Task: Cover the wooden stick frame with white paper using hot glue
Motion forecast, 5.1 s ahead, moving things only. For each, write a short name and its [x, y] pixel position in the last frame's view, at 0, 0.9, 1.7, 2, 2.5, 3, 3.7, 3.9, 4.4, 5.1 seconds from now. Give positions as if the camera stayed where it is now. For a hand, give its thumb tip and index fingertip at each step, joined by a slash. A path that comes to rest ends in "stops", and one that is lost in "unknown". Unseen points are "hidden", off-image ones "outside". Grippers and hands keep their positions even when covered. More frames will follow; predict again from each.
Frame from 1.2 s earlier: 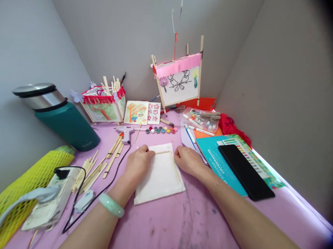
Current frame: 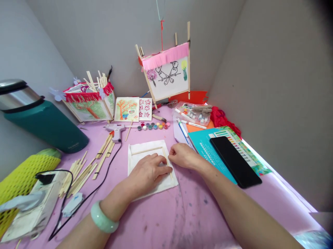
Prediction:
left hand: [168, 173]/[173, 172] [167, 172]/[170, 173] [167, 173]/[173, 172] [166, 173]/[173, 172] [148, 162]/[156, 156] [125, 202]/[124, 198] [126, 196]/[128, 194] [125, 194]/[127, 192] [142, 204]/[151, 196] [140, 199]/[150, 192]
right hand: [172, 157]/[172, 160] [172, 160]/[171, 162] [176, 174]/[178, 179] [177, 173]/[178, 179] [179, 163]/[177, 165] [153, 180]/[152, 182] [135, 190]/[135, 192] [138, 183]/[137, 189] [154, 192]/[154, 197] [156, 192]/[155, 196]

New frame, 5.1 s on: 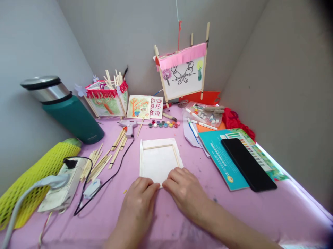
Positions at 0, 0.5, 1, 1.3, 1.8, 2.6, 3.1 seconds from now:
wooden stick frame with white paper: [160, 163] [160, 164] [161, 162] [160, 161] [155, 161] [159, 169] [157, 171]
left hand: [153, 190]/[161, 185] [149, 143]/[147, 140] [147, 139]/[147, 139] [143, 137]/[142, 138] [133, 142]/[128, 141] [143, 192]/[146, 187] [151, 200]/[145, 215]
right hand: [167, 186]/[166, 190] [190, 177]/[188, 179] [187, 164]/[185, 164] [183, 169]/[186, 172] [180, 158]/[179, 158] [199, 144]/[196, 146] [188, 165]/[191, 173]

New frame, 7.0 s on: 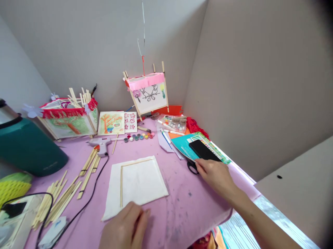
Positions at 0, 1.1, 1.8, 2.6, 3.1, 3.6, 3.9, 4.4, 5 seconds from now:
black-handled scissors: [190, 163] [191, 179] [192, 185] [195, 197] [189, 205] [186, 204] stops
right hand: [199, 164]/[196, 165] [199, 183]/[196, 183] [197, 189]/[196, 191] [204, 203]/[199, 200] [200, 213]/[188, 201] [196, 211]/[187, 203] [197, 213]/[187, 207] [195, 213]/[186, 208] [198, 212]/[188, 208]

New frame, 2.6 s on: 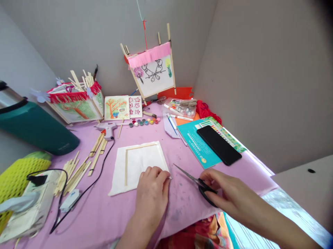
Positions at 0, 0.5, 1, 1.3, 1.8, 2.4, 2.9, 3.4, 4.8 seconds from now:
black-handled scissors: [199, 183] [192, 190] [188, 188] [187, 189] [186, 188] [188, 188] [190, 165] [184, 161] [191, 168]
left hand: [166, 178]/[170, 179] [159, 179]/[163, 180] [158, 179]/[162, 182] [158, 179]/[162, 182] [158, 179]/[162, 182] [158, 179]/[162, 182] [160, 181]/[167, 176] [163, 180]/[168, 180] [163, 182]/[170, 178]
right hand: [208, 190]/[203, 186] [203, 198]/[191, 186] [199, 196]/[190, 188] [200, 198]/[190, 192] [198, 197]/[189, 193] [201, 197]/[191, 193] [198, 171]/[194, 165] [188, 172]/[187, 176] [187, 179]/[178, 176]

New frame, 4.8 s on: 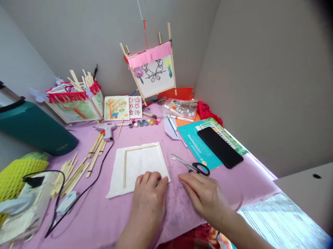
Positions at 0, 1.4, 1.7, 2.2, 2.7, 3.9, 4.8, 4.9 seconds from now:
wooden stick frame with white paper: [138, 167] [138, 167] [138, 167] [141, 169] [139, 169] [138, 167] [141, 177] [141, 177]
left hand: [162, 185]/[169, 181] [135, 177]/[138, 173] [112, 173]/[110, 176] [111, 171]/[113, 172] [110, 170]/[113, 158] [111, 164]/[116, 154] [138, 144]/[148, 139] [124, 149]/[130, 146]
right hand: [187, 183]/[178, 179] [175, 170]/[173, 178] [165, 145]/[163, 148] [158, 144]/[158, 144] [158, 147]/[157, 146] [162, 146]/[157, 144] [147, 212]/[146, 212] [156, 180]/[155, 184]

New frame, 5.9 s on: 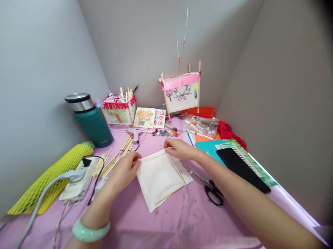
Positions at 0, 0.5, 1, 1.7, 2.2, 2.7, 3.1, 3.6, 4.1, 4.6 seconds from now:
wooden stick frame with white paper: [162, 178] [166, 197] [165, 179] [164, 176] stops
left hand: [139, 161]/[140, 160] [145, 162]/[143, 156] [143, 156]/[144, 154] [144, 200]/[150, 200] [144, 200]/[151, 199] [147, 201]/[157, 194] [153, 194]/[158, 195] [153, 194]/[158, 195] [140, 195]/[146, 190] [147, 196]/[152, 195]
right hand: [169, 150]/[165, 151] [183, 163]/[179, 166] [179, 155]/[176, 154] [178, 198]/[177, 203] [172, 201]/[172, 204] [173, 199]/[169, 203] [173, 198]/[169, 202] [172, 202]/[168, 204] [172, 202]/[168, 205] [179, 195]/[173, 195]

